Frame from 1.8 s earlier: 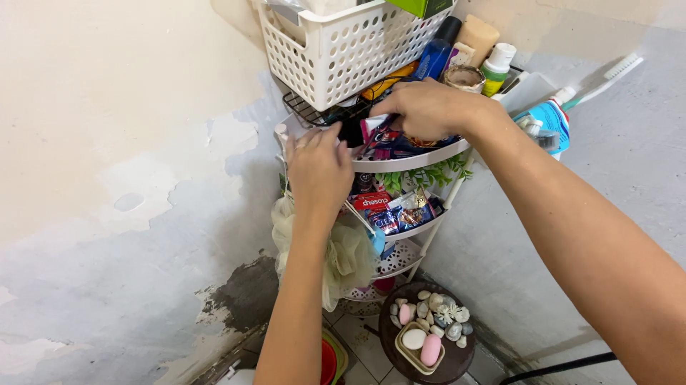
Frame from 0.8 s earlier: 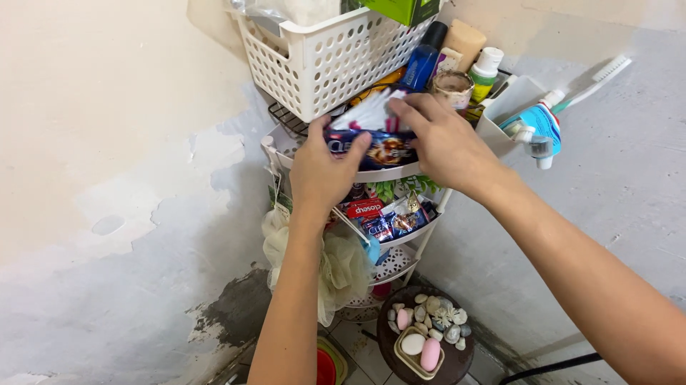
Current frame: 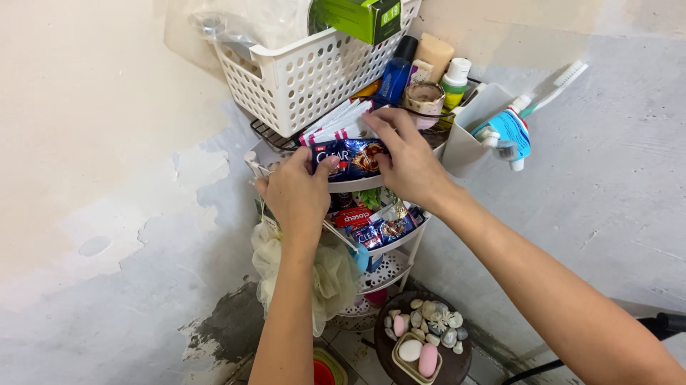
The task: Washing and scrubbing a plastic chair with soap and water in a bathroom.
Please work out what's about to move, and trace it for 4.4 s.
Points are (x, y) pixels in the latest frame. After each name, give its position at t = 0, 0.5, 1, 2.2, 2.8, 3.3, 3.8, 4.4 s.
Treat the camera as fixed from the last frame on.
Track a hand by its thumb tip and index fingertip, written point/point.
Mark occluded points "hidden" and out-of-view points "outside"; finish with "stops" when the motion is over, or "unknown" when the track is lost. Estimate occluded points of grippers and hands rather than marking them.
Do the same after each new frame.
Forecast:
bunch of blue and white shampoo sachets: (345, 143) (355, 142) (352, 141) (380, 134) (342, 151) (342, 151) (342, 151) hidden
left hand: (333, 158)/(311, 167) (343, 163)/(311, 161) (330, 167)/(298, 145) (401, 162)/(369, 107) (357, 323)/(349, 316) outside outside outside
right hand: (384, 156)/(366, 115) (400, 168)/(405, 141) (390, 164)/(393, 147) (478, 330)/(492, 284) outside/(493, 378) outside outside outside

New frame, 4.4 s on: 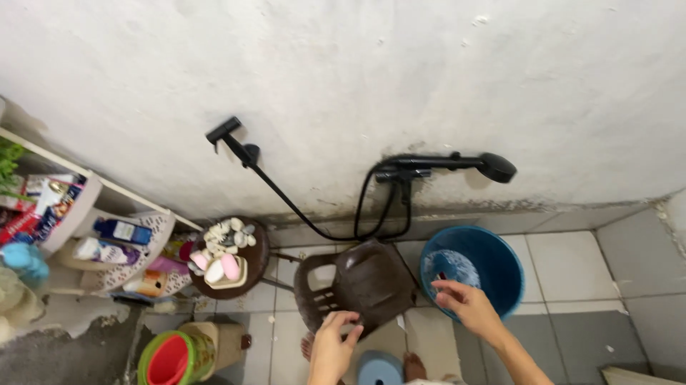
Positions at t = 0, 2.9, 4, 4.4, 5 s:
right hand: (440, 298)/(434, 286) (441, 377)/(440, 376) (416, 341)/(415, 333) (407, 361)/(406, 355) unknown

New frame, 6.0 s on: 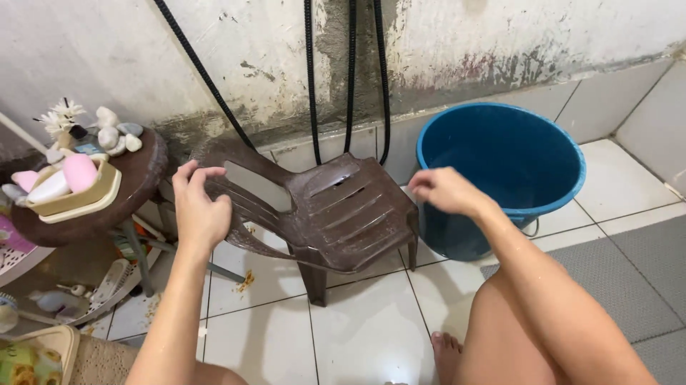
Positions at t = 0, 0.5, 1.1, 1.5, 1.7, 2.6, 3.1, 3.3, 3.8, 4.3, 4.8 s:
small brown plastic chair: (305, 217) (313, 190) (313, 190) (313, 190) (299, 181) (288, 210) (289, 215) (293, 214) (308, 204) (306, 202) (319, 204)
blue plastic bucket: (498, 169) (502, 158) (493, 179) (483, 191) stops
cream scrub brush with red bristles: (459, 233) (459, 233) (459, 233) (459, 233) (458, 245) (452, 256) (464, 257) (449, 181) (301, 224) (287, 223) (219, 154)
left hand: (221, 200)/(220, 174) (281, 210)/(275, 205) (323, 214)/(315, 194) (398, 248)/(376, 209) (399, 250)/(375, 211) (378, 247)/(374, 238) (403, 248)/(377, 219) (387, 232)/(366, 213) (243, 184)/(213, 144) (214, 184)/(182, 175) (188, 173)/(183, 170)
right hand: (418, 192)/(412, 188) (442, 189)/(450, 175) (448, 219)/(449, 220) (461, 208)/(459, 201) (457, 256)/(436, 239) (450, 260)/(447, 247) (447, 254)/(448, 257) (443, 189)/(433, 184) (310, 230)/(318, 201) (278, 217)/(295, 200) (205, 155)/(215, 132)

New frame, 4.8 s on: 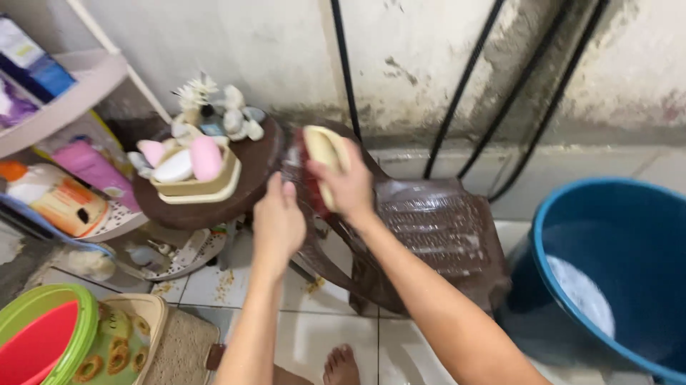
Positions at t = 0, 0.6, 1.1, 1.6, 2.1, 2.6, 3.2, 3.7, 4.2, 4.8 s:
small brown plastic chair: (402, 230) (394, 238) (400, 231) (393, 241) (401, 231) (396, 239) (404, 233) stops
cream scrub brush with red bristles: (323, 164) (307, 124) (294, 164) (308, 120) (301, 170) (300, 131) (331, 178) (342, 174) (350, 187) (311, 226)
left hand: (286, 180)/(280, 170) (292, 180)/(285, 167) (308, 197)/(290, 169) (313, 204)/(296, 166) (319, 203)/(299, 163) (319, 209)/(304, 162) (316, 206)/(305, 166) (314, 184)/(298, 168) (312, 173)/(301, 168) (257, 164)/(303, 151)
right hand: (309, 164)/(324, 137) (296, 154)/(314, 111) (291, 172)/(301, 132) (300, 137)/(313, 107) (296, 174)/(306, 137) (294, 147)/(308, 115) (327, 183)/(342, 158) (336, 174)/(352, 154) (341, 180)/(356, 162) (298, 207)/(305, 173)

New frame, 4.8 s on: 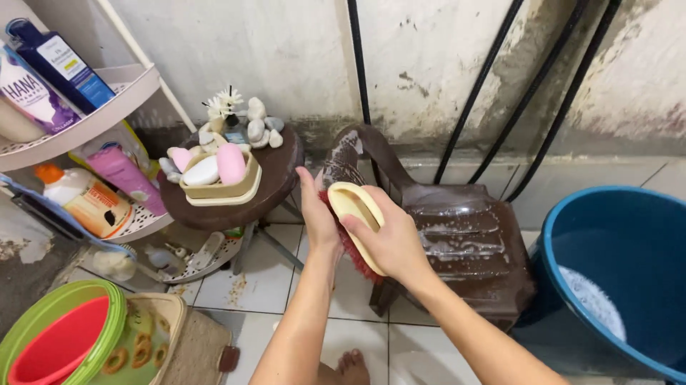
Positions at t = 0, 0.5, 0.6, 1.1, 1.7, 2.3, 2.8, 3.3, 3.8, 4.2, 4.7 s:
small brown plastic chair: (431, 241) (421, 234) (422, 232) (429, 239) (426, 232) (431, 226) (427, 226) (426, 232) (426, 229) (426, 226) (421, 228)
cream scrub brush with red bristles: (355, 222) (331, 160) (336, 175) (355, 219) (334, 134) (396, 145) (400, 169) (377, 149) (380, 146) (372, 139) (444, 189)
left hand: (296, 167)/(337, 155) (292, 170)/(333, 152) (291, 170)/(331, 150) (289, 167)/(331, 150) (331, 174)/(330, 159) (359, 209)/(321, 165) (362, 211)/(322, 165) (362, 216)/(323, 169) stops
right hand: (338, 206)/(343, 174) (328, 176)/(342, 147) (329, 184)/(343, 156) (343, 206)/(355, 173) (329, 143)/(347, 116) (385, 149)/(404, 134) (389, 172)/(407, 154) (376, 161)/(393, 141) (379, 160)/(397, 140) (370, 151)/(386, 131) (429, 197)/(446, 182)

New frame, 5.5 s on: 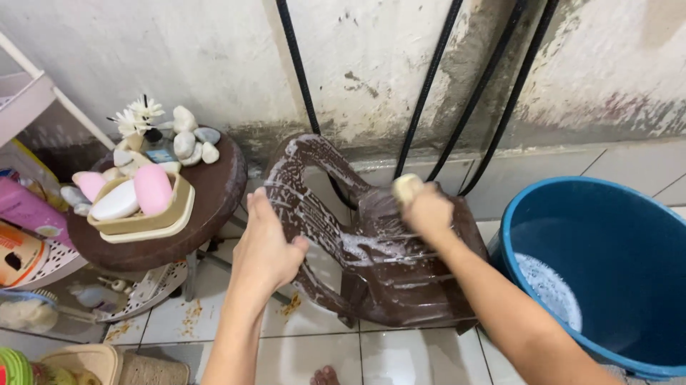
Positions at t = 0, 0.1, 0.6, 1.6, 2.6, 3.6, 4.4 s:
cream scrub brush with red bristles: (407, 191) (401, 187) (354, 185) (394, 195) (380, 269) (381, 296) (447, 284)
left hand: (302, 236)/(253, 186) (303, 236)/(253, 185) (306, 240)/(255, 189) (304, 237)/(253, 184) (290, 212)/(252, 180) (278, 210)/(268, 176) (298, 231)/(292, 184)
right hand: (394, 204)/(404, 190) (393, 200)/(406, 184) (349, 194)/(364, 175) (394, 204)/(405, 184) (372, 276)/(381, 256) (380, 310)/(381, 284) (443, 297)/(457, 274)

